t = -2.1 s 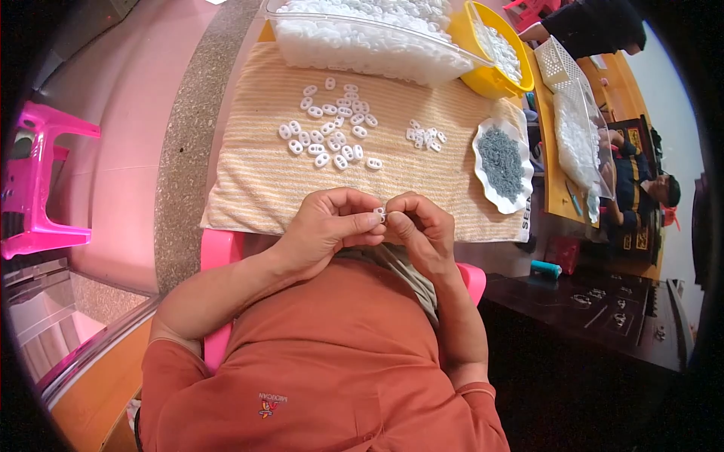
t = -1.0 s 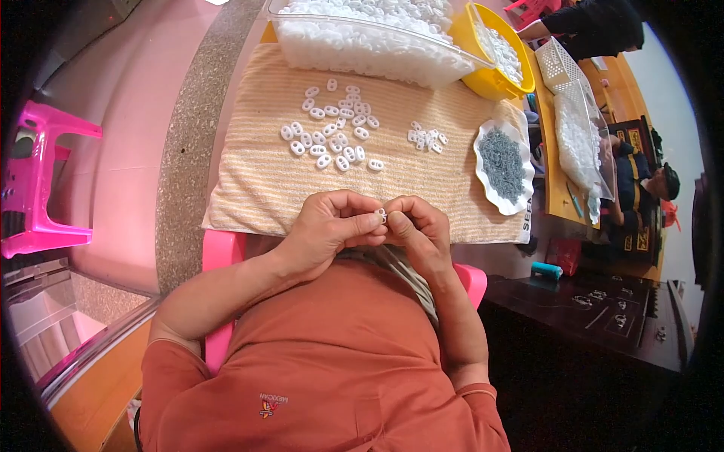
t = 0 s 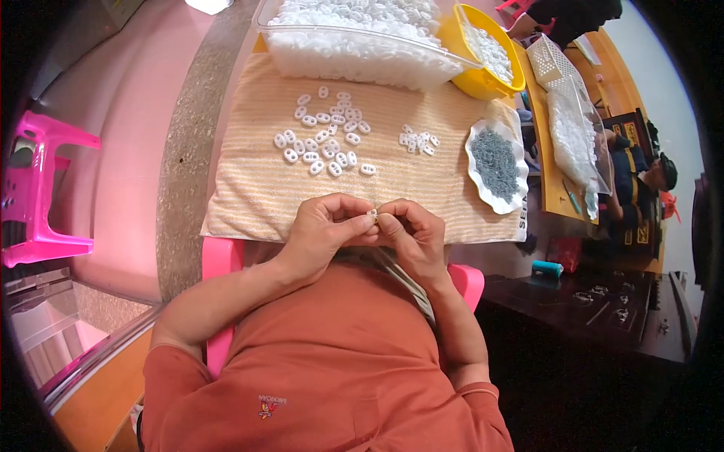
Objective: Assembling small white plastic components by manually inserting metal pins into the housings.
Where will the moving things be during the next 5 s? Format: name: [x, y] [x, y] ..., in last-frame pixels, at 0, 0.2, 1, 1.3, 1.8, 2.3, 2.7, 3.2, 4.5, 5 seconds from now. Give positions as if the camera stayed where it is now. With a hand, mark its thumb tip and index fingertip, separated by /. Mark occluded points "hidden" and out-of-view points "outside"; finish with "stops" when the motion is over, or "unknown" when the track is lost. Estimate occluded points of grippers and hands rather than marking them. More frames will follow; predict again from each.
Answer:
white oval plastic housing: [368, 168] [368, 168] [368, 168] [368, 168] [367, 175] [378, 203] [376, 209] [382, 207] [387, 206] [380, 211]
right hand: [385, 216]/[379, 217] [384, 218]/[379, 217] [404, 203]/[402, 195] [386, 176]/[385, 165] [375, 179]/[383, 175] [384, 208]/[377, 194] [381, 221]/[372, 201] [387, 219]/[380, 196] [392, 218]/[386, 194] [386, 222]/[378, 199]

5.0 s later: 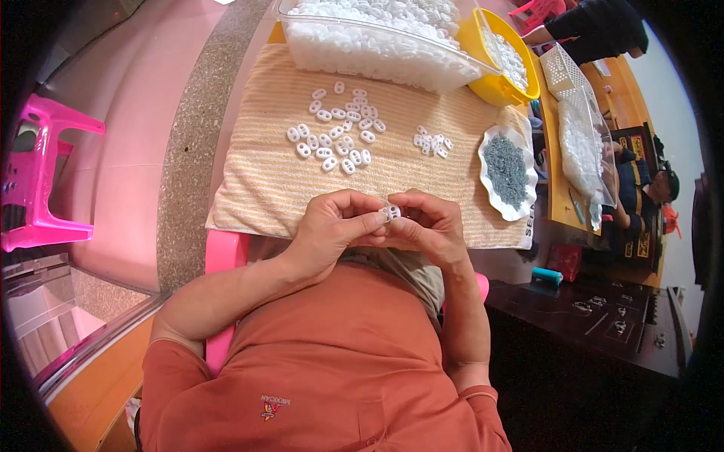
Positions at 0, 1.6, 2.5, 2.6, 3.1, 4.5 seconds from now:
left hand: [379, 214]/[383, 208] [380, 218]/[380, 214] [382, 223]/[372, 220] [381, 223]/[371, 220] [381, 222]/[367, 220] outside
right hand: [397, 223]/[391, 200] [397, 230]/[389, 205] [388, 239]/[386, 212] [387, 239]/[385, 212] [389, 234]/[386, 210] [528, 96]/[538, 83]

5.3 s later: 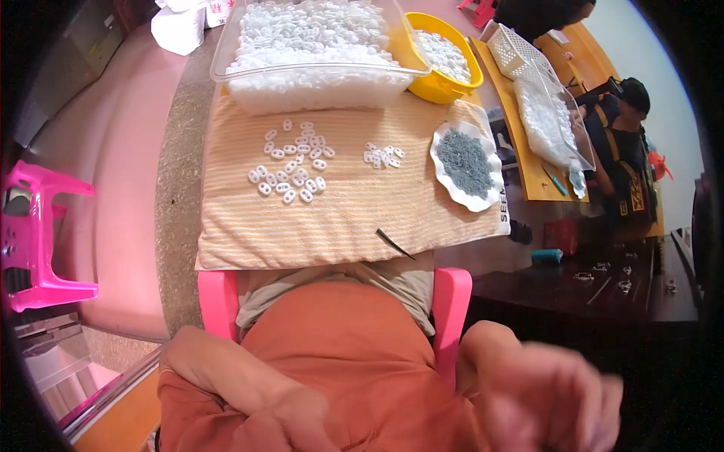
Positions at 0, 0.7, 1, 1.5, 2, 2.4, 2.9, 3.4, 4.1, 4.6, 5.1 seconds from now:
small white plastic insert: hidden hidden hidden hidden hidden hidden hidden hidden hidden [362, 182] [372, 206]
left hand: outside outside/[288, 451] [364, 370]/[379, 363] [364, 270]/[357, 263] [315, 194]/[309, 190] [307, 185]/[302, 181] [322, 193]/[320, 181] [353, 181]/[353, 169] [365, 158]/[363, 151] [361, 184]/[359, 182] [368, 206]/[368, 200]
right hand: [560, 439]/[569, 432] outside [431, 194]/[430, 184] [424, 184]/[425, 185] [428, 188]/[423, 182] [427, 194]/[424, 188] [416, 203]/[414, 196] [418, 205]/[418, 198] [416, 206]/[418, 201] [405, 200]/[406, 196] [390, 202]/[388, 200]

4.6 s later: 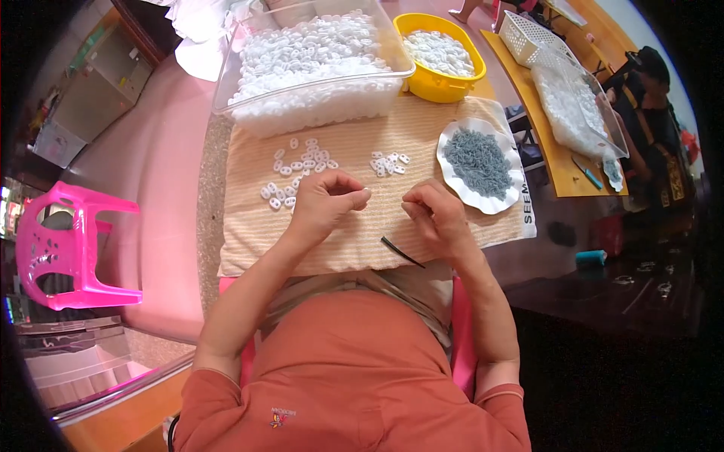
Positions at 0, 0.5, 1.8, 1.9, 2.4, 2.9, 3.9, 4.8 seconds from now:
small white plastic insert: [366, 191] [376, 215] [376, 216] [376, 216] [377, 218] [377, 218] [376, 218] [330, 240]
small gray metal pin: hidden [385, 210] [383, 215] [383, 215] [383, 217] [384, 217] [385, 217] [336, 237]
left hand: [366, 193]/[364, 192] [371, 215]/[372, 209] [371, 217]/[374, 210] [371, 218]/[374, 211] [372, 219]/[377, 213] [373, 220]/[377, 213] [372, 221]/[376, 214] [324, 243]/[326, 236]
right hand: [411, 206]/[412, 202] [394, 210]/[392, 208] [389, 212]/[383, 213] [390, 211]/[384, 213] [389, 214]/[382, 214] [384, 216]/[382, 220] [388, 216]/[384, 216] [338, 199]/[339, 188]

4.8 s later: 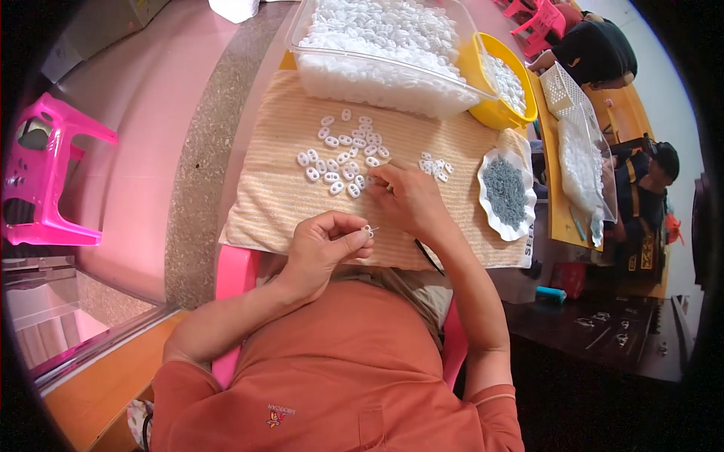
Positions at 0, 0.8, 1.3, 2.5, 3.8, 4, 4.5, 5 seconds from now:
white oval plastic housing: [361, 182] hidden hidden hidden [391, 221] stops
right hand: [377, 188]/[378, 177] [398, 198]/[392, 187] [395, 209]/[389, 198] [414, 211]/[401, 196] [395, 232]/[388, 212] stops

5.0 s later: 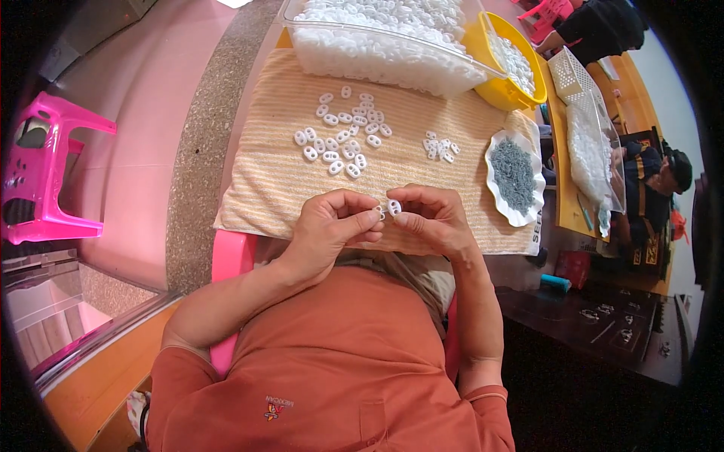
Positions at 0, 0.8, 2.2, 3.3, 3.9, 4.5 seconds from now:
white oval plastic housing: [394, 207] [389, 211] [389, 216] [383, 218] [380, 221] [388, 220]
left hand: [372, 213]/[375, 205] [375, 214]/[377, 207] [376, 217]/[378, 212] [376, 216]/[371, 217] [374, 221]/[363, 223] [378, 219]/[370, 222]
right hand: [399, 219]/[390, 197] [395, 222]/[384, 201] [395, 228]/[383, 206] [388, 231]/[378, 207] [385, 233]/[375, 210] [387, 230]/[381, 217]

